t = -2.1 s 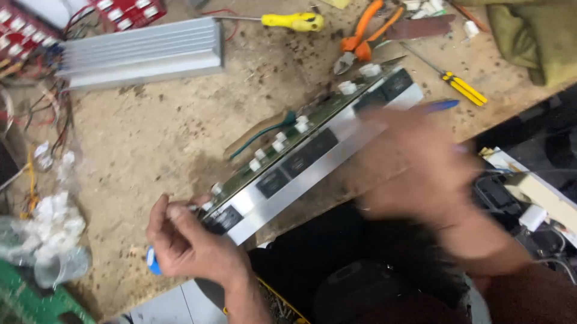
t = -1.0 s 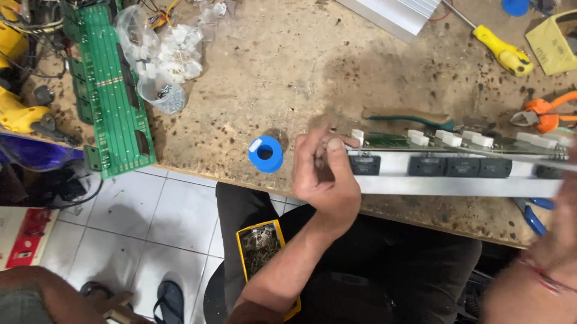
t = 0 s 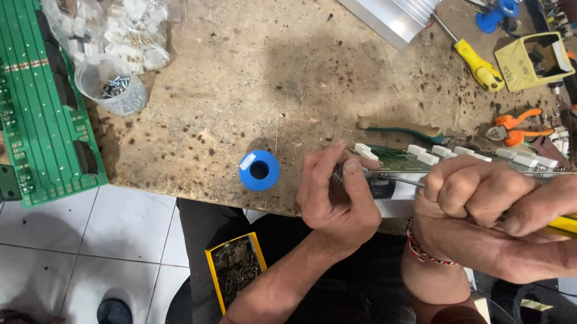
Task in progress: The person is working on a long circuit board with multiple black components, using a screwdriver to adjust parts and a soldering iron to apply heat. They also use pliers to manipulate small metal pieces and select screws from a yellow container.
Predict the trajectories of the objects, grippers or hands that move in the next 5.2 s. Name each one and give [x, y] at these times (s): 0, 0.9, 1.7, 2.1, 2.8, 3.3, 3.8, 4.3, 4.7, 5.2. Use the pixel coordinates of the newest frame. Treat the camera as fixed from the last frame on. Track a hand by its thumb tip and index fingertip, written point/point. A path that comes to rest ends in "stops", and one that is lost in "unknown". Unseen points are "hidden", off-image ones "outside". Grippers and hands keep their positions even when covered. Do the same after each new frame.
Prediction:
long circuit board on aluminium heatsink: [419, 171] [490, 160] [516, 165] [518, 168] [521, 194] [513, 203] [498, 194] [489, 186] [474, 185] [463, 183]
yellow and black flathead screwdriver: [545, 219] [540, 230] [539, 222] [536, 218] [470, 219] [532, 187] [499, 179] [486, 195] [472, 191] [456, 189]
left hand: [350, 161]/[344, 142] [351, 162]/[347, 143] [354, 162]/[350, 142] [353, 163]/[349, 143] [358, 168]/[354, 149] [373, 166]/[370, 146] [352, 213]/[397, 193] [325, 228]/[392, 195] stops
right hand: outside/[512, 219] outside/[514, 225] outside/[520, 215] outside/[522, 217] outside/[560, 288] outside/[552, 145] [507, 175]/[518, 170] [477, 201]/[491, 185] [469, 199]/[465, 182] [447, 201]/[456, 182]

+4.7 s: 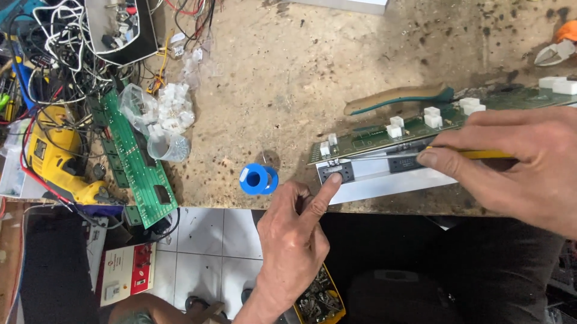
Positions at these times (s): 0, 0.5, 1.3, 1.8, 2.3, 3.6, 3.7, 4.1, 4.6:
long circuit board on aluminium heatsink: [437, 144] [430, 144] [436, 140] [449, 146] [437, 155] [427, 146] stops
yellow and black flathead screwdriver: [433, 151] [430, 152] [430, 161] [483, 154] [470, 117] [479, 130] [478, 128] [476, 125] [474, 123]
left hand: [295, 214]/[331, 177] [296, 215]/[333, 178] [298, 212]/[335, 178] [295, 212]/[331, 177] [315, 134]/[304, 104] [326, 133]/[321, 109] [325, 132]/[322, 108] [327, 131]/[324, 111] [332, 133]/[329, 116]
right hand: [429, 162]/[432, 143] [424, 167]/[432, 144] [419, 159]/[437, 151] [469, 172]/[475, 138] [461, 114]/[477, 104] [463, 136]/[485, 115] [460, 133]/[483, 111] [458, 128]/[481, 110] [459, 126]/[481, 109]

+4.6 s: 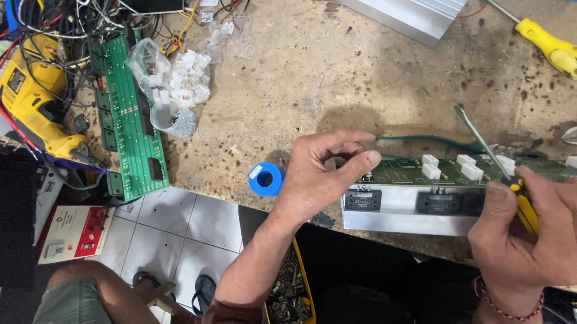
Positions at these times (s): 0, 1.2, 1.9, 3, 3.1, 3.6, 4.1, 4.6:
long circuit board on aluminium heatsink: [473, 198] [479, 201] [479, 203] [475, 203] [476, 203] [477, 205] stops
left hand: [378, 158]/[378, 140] [376, 156]/[376, 141] [383, 156]/[389, 145] [370, 166]/[379, 165] [367, 165]/[379, 164] [365, 176]/[376, 165] [365, 184]/[380, 166] [368, 168]/[376, 168]

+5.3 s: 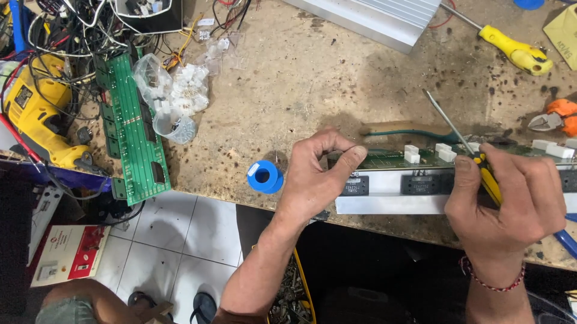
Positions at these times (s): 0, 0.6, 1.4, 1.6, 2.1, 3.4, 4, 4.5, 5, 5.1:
long circuit board on aluminium heatsink: [448, 182] [448, 181] [449, 182] [450, 182] [449, 182] [475, 183] [445, 183] [496, 175] [453, 166] [452, 164]
yellow and black flathead screwdriver: [476, 158] [477, 158] [476, 159] [476, 159] [476, 158] [432, 237] [459, 205] stops
orange-handled soldering iron: hidden hidden hidden hidden hidden hidden hidden hidden [492, 189] [474, 185]
left hand: [362, 150]/[359, 159] [364, 144]/[358, 162] [367, 141]/[360, 160] [364, 141]/[356, 160] [358, 143]/[359, 159] [357, 147]/[361, 158] [344, 149]/[353, 162] [354, 138]/[357, 141] [348, 134]/[354, 144] [350, 133]/[356, 144]
right hand: [463, 153]/[484, 148] [464, 155]/[484, 150] [464, 151]/[484, 150] [459, 156]/[483, 148] [461, 152]/[483, 149] [429, 234]/[433, 229] outside unknown

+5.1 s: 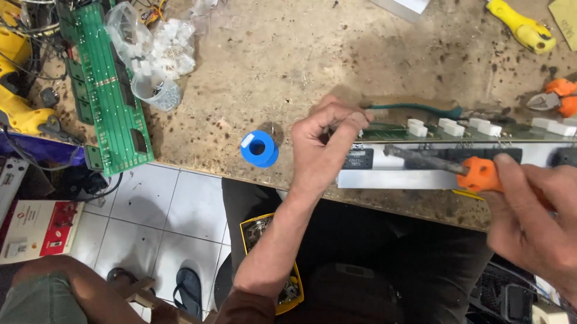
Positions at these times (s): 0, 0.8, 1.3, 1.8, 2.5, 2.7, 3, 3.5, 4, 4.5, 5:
long circuit board on aluminium heatsink: [467, 153] [466, 152] [471, 154] [471, 154] [475, 155] [475, 155] [476, 155] stops
orange-handled soldering iron: [478, 174] [476, 174] [474, 180] [473, 181] [472, 184] [472, 184] [471, 185] [470, 187] [475, 188] [468, 184] [472, 187]
right hand: [495, 185]/[505, 158] [490, 188]/[500, 160] [502, 185]/[501, 179] [493, 188]/[500, 174] [495, 192]/[499, 180] [495, 192]/[500, 178] [496, 190]/[500, 180] [499, 204]/[496, 187] [497, 207]/[502, 189] [491, 195]/[493, 183] [494, 206]/[497, 187]

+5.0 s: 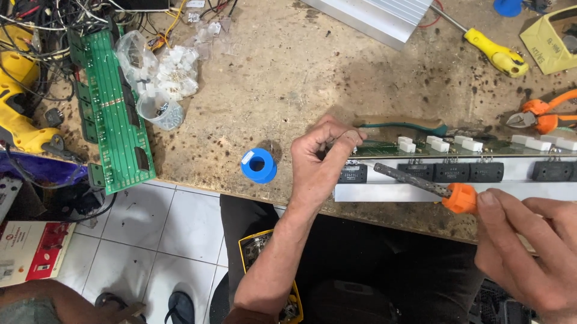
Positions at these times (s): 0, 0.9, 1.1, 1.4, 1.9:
long circuit board on aluminium heatsink: [462, 168] [464, 169] [466, 169] [467, 169] [475, 172]
orange-handled soldering iron: [458, 198] [478, 198] [486, 197] [491, 198] [541, 205]
right hand: [480, 216]/[480, 198] [500, 207]/[504, 201] [509, 199]/[514, 200] [517, 201]/[519, 201] [550, 218]/[550, 210]

